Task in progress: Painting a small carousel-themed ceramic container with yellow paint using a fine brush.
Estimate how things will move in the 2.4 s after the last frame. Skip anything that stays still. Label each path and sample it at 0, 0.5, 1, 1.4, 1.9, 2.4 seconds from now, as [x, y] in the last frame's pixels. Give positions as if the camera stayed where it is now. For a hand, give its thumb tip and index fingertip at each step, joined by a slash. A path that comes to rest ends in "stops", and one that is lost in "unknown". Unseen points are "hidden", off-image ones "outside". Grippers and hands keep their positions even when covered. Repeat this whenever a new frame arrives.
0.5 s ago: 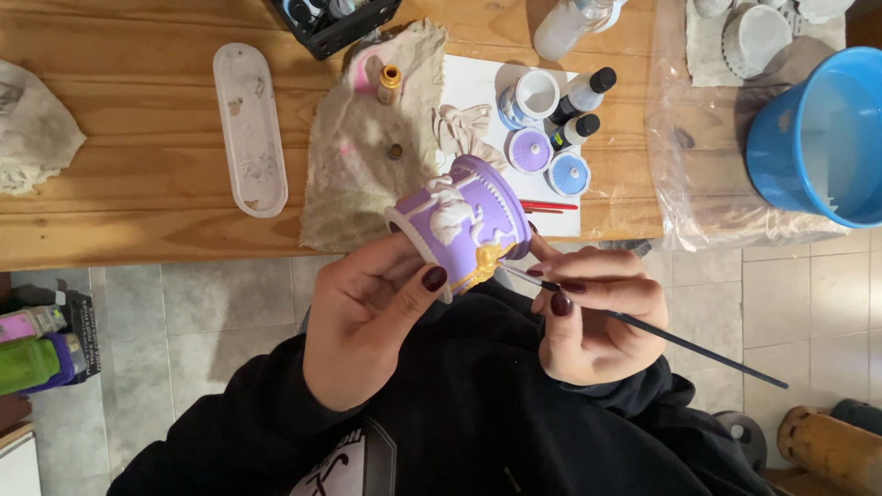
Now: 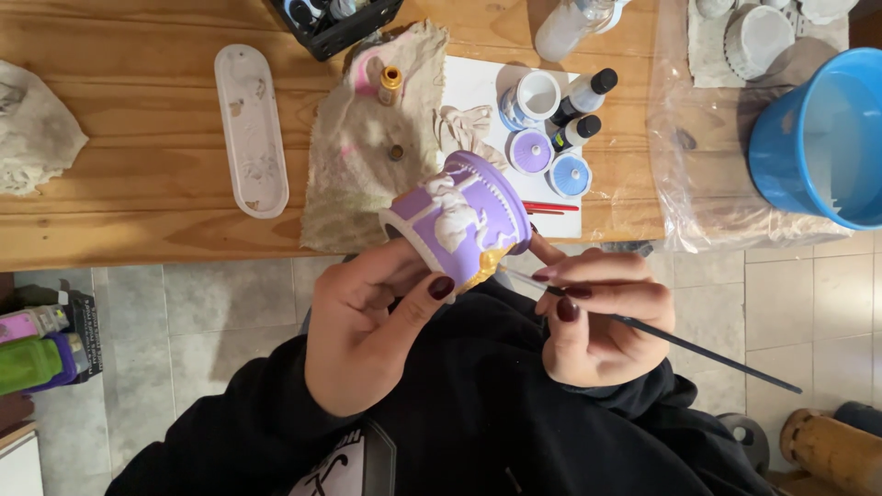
purple ceramic carousel container: [458, 225] [435, 206] [422, 208] stops
fine black paintbrush: [648, 328] [648, 357] [579, 364] [569, 361] stops
left hand: [439, 285]/[459, 244] [459, 283]/[457, 254] [468, 285]/[454, 262] stops
right hand: [565, 300]/[586, 292] [577, 321]/[616, 305] [538, 318]/[546, 301] [525, 318]/[535, 302] [526, 313]/[535, 303] [526, 308]/[532, 301]

